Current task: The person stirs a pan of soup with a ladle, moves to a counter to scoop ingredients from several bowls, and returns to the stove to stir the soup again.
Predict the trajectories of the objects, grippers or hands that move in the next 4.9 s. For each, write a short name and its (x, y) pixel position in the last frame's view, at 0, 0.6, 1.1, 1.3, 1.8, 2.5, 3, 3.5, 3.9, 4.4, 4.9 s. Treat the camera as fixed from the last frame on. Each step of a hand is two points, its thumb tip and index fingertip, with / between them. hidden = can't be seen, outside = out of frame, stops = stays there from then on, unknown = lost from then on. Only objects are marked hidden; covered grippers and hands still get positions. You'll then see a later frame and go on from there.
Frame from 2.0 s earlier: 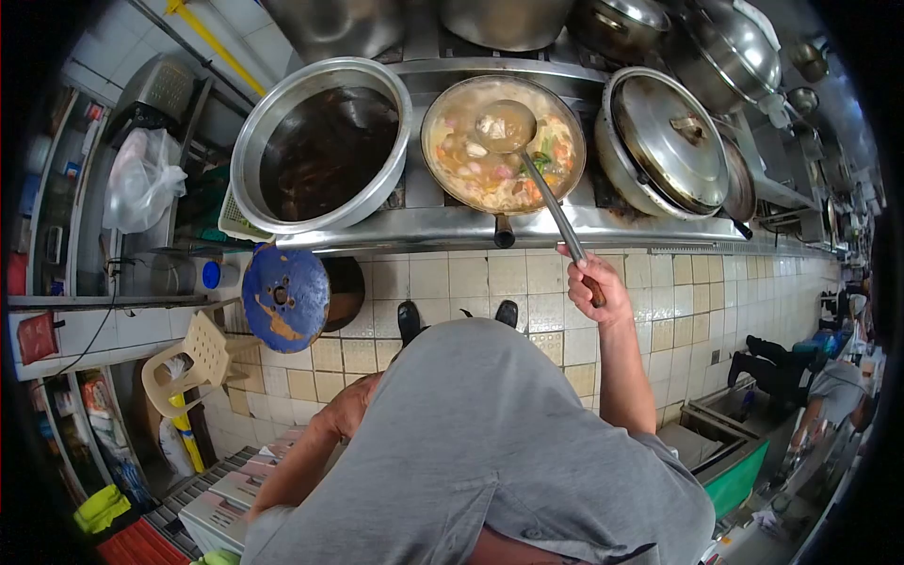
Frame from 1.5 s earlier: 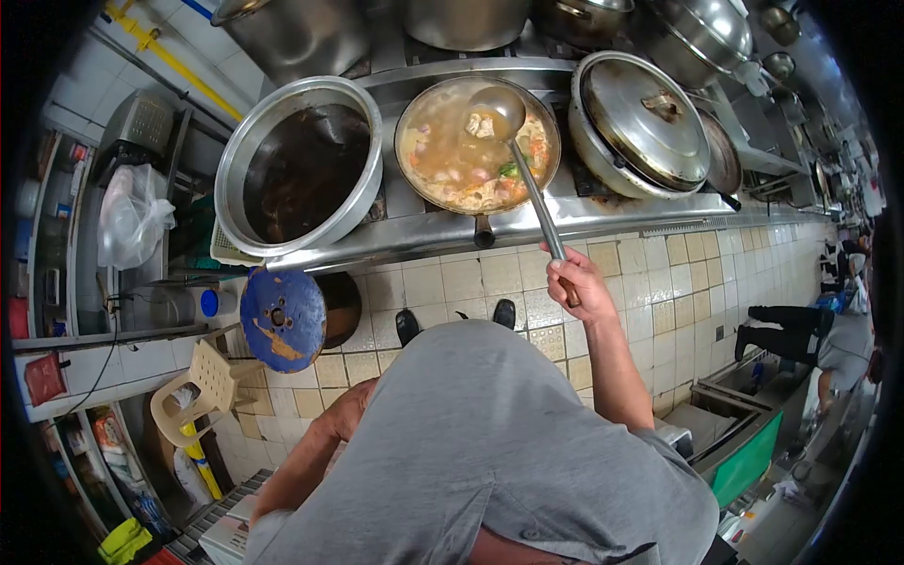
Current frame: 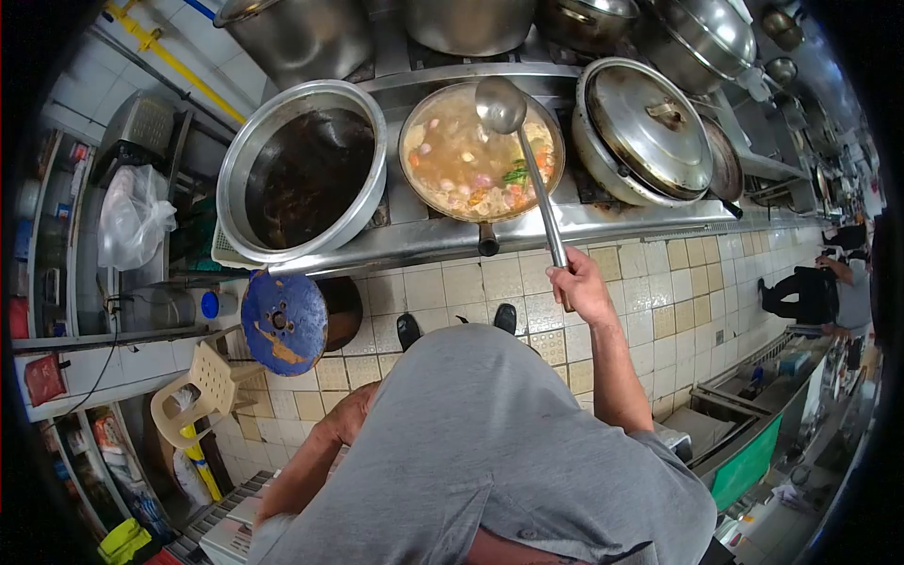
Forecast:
long-handled metal ladle: (538, 185) (545, 163) (519, 177) (518, 190) (538, 203) (591, 231) (585, 237) (567, 223) (549, 205) (522, 212) (548, 216)
right hand: (549, 268)/(545, 256) (560, 225)/(563, 223) (537, 224)/(532, 222) (539, 226)/(526, 223) (569, 262)/(556, 252) (659, 317)/(655, 294) (648, 311)/(645, 277) (608, 302)/(613, 271) (571, 284)/(576, 274) (545, 256)/(531, 256) (591, 265)/(573, 265)

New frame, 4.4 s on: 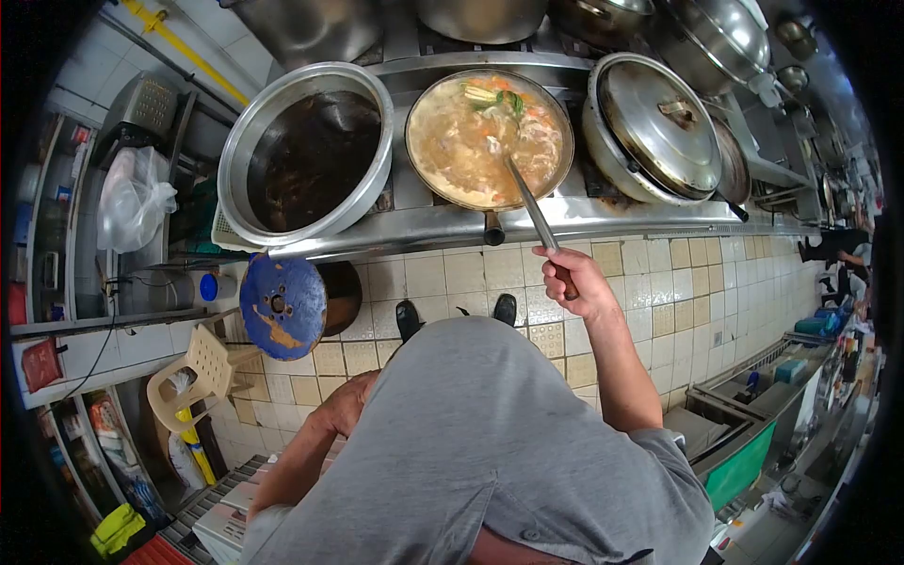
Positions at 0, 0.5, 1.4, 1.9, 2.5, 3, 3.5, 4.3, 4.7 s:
long-handled metal ladle: (530, 202) (557, 208) (574, 169) (557, 212) (538, 224) (555, 204) (578, 179) (525, 158) (522, 167)
right hand: (552, 248)/(537, 247) (599, 259)/(580, 258) (587, 233)/(591, 230) (574, 264)/(563, 261) (570, 269)/(552, 269) (584, 270)/(568, 258) (588, 256)/(586, 250) (556, 225)/(559, 211) (558, 242)/(563, 233)

